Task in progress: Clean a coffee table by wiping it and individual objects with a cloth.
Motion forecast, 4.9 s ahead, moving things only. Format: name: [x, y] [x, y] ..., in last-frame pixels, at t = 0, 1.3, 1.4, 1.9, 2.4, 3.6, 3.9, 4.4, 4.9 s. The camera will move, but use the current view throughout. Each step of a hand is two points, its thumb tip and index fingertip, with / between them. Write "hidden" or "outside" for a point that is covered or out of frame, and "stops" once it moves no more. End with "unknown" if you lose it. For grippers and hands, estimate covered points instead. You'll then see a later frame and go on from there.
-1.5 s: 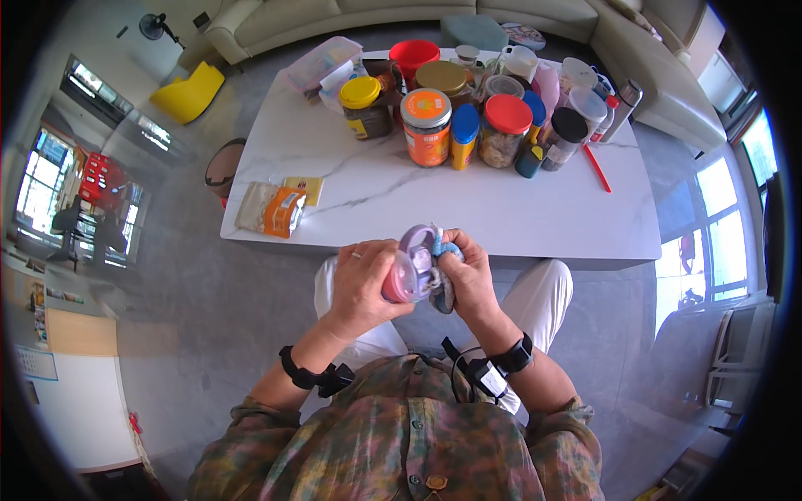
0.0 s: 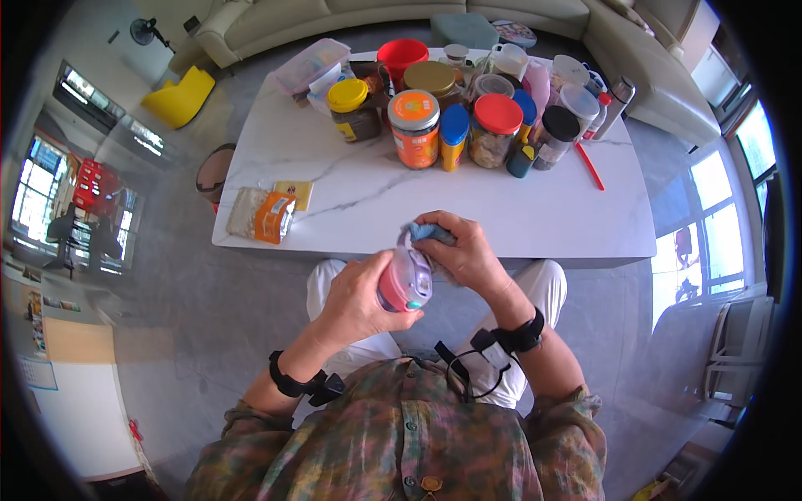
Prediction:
purple water bottle with pink lid: [399, 282] [396, 278] [398, 280] [390, 290] [388, 293] [391, 295] [399, 301] [411, 300] [407, 293]
blue and grey cleaning cloth: [432, 238] [461, 268] [461, 267] [446, 272] [459, 283] [440, 276] [465, 275] [476, 304] [442, 304]
left hand: [417, 313]/[396, 256] [413, 310]/[393, 253] [415, 312]/[396, 254] [410, 309]/[409, 262] [407, 315]/[415, 266] [405, 324]/[424, 275] [409, 331]/[433, 281] [405, 334]/[433, 279] [410, 282]/[423, 259]
right hand: [420, 243]/[418, 221] [457, 238]/[452, 237] [453, 239]/[448, 239] [428, 251]/[434, 242] [445, 261]/[437, 256] [432, 266]/[435, 258] [455, 253]/[459, 254] [472, 286]/[450, 284] [435, 287]/[424, 291]

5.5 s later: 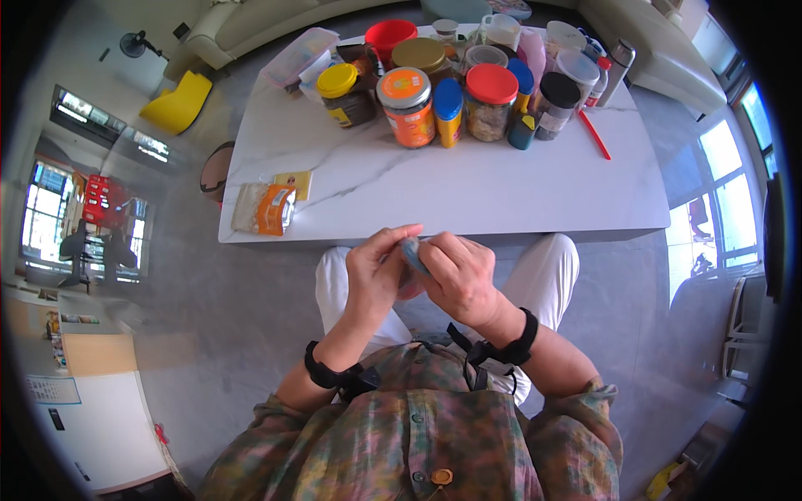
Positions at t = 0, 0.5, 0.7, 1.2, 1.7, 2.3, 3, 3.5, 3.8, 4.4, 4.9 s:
purple water bottle with pink lid: [407, 274] [410, 263] [404, 267] [399, 267] [405, 258] [406, 255] [408, 256] [416, 253] [414, 256] [409, 250] [410, 248]
blue and grey cleaning cloth: [416, 257] [441, 285] [437, 263] [427, 275] [416, 286] [414, 287] [412, 291] [418, 291] [416, 288] [415, 283] [403, 257]
left hand: [404, 246]/[415, 227] [384, 229]/[391, 215] [379, 235]/[386, 220] [383, 236]/[393, 222] [387, 243]/[397, 221] [389, 247]/[404, 220] [387, 248]/[403, 224] [397, 249]/[417, 230] [401, 245]/[409, 225] [382, 231]/[388, 213] [391, 241]/[397, 219]
right hand: [419, 266]/[418, 245] [437, 292]/[430, 271] [438, 263]/[437, 249] [444, 243]/[417, 258] [410, 268]/[408, 259] [412, 268]/[411, 272] [408, 265]/[407, 272] [410, 255]/[417, 275] [418, 262]/[417, 275] [419, 279]/[420, 278] [405, 265]/[419, 261]

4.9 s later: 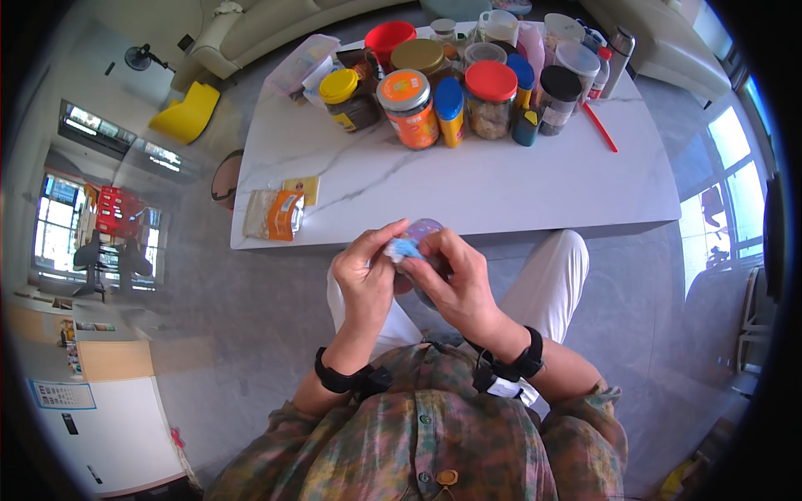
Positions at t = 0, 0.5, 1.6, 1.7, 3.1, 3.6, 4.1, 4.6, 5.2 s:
purple water bottle with pink lid: [415, 248] [429, 248] [412, 272] [413, 273] [413, 279] [406, 279] [414, 285] [412, 285] [402, 279]
blue and grey cleaning cloth: [407, 257] [448, 270] [476, 246] [478, 242] [466, 293] [469, 300] [467, 304] [465, 300] [482, 286]
left hand: [396, 242]/[401, 219] [411, 251]/[428, 231] [430, 311]/[415, 238] [430, 313]/[414, 239] [440, 307]/[424, 254] [435, 315]/[409, 253] [440, 315]/[423, 259] [443, 317]/[409, 255] [424, 324]/[418, 266]
right hand: [410, 265]/[424, 260] [452, 258]/[442, 257] [473, 234]/[481, 238] [475, 232]/[486, 234] [472, 263]/[460, 275] [481, 283]/[450, 283] [473, 276]/[464, 300] [478, 282]/[449, 277] [481, 275]/[469, 275]

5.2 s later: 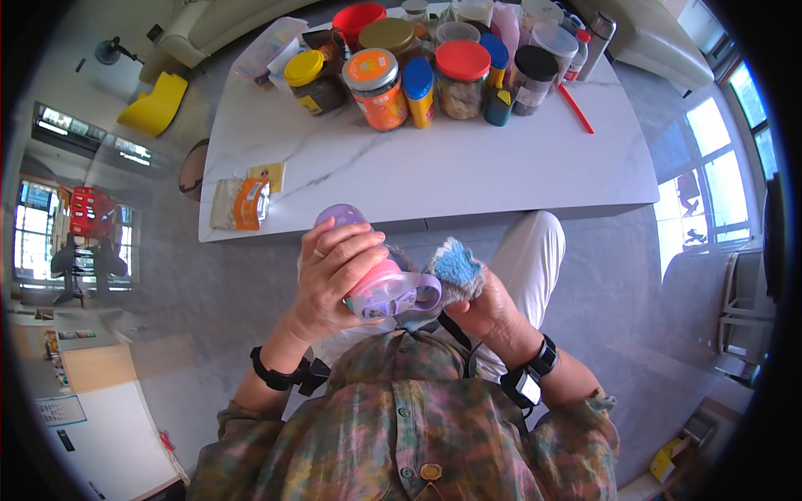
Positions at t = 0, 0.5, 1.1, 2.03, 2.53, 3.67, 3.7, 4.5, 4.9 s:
purple water bottle with pink lid: [368, 267] [377, 272] [378, 273] [374, 264] [382, 271] [395, 258] [394, 257] [390, 255] [378, 249]
blue and grey cleaning cloth: [454, 271] [429, 288] [427, 291] [448, 284] [441, 278] [457, 233] [459, 233] [446, 242] [434, 255]
left hand: [394, 313]/[384, 252] [390, 314]/[401, 257] [394, 310]/[403, 256] [400, 306]/[397, 254] [400, 307]/[402, 248] [420, 287]/[395, 228] [420, 285]/[393, 227] [413, 274]/[387, 223] [413, 272]/[377, 219]
right hand: [451, 259]/[439, 259] [426, 271]/[433, 287] [435, 272]/[432, 292] [452, 259]/[433, 272] [451, 255]/[435, 266] [467, 219]/[454, 221] [470, 218]/[457, 220] [454, 236]/[452, 229] [434, 269]/[437, 257]

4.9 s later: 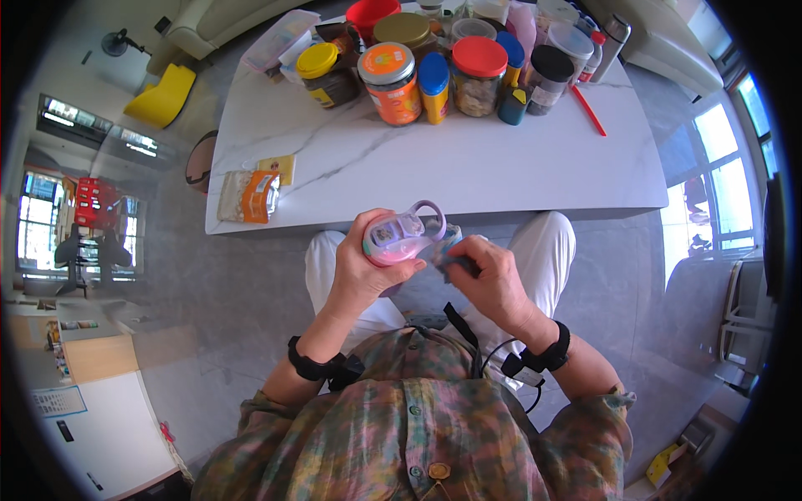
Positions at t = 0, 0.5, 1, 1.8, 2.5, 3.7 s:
purple water bottle with pink lid: [392, 245] [411, 253] [406, 248] [406, 233] [399, 222] [410, 225]
blue and grey cleaning cloth: [449, 253] [446, 268] [431, 258] [427, 210] [419, 236] [436, 203]
left hand: [427, 270]/[391, 215] [436, 281]/[409, 214] [395, 245]/[390, 207] [387, 199]/[395, 188] [374, 196]/[385, 185] [390, 202]/[389, 182]
right hand: [448, 267]/[452, 255] [450, 242]/[439, 235] [428, 244]/[424, 239] [414, 260]/[418, 241] [421, 252]/[423, 229] [427, 190]/[409, 205]

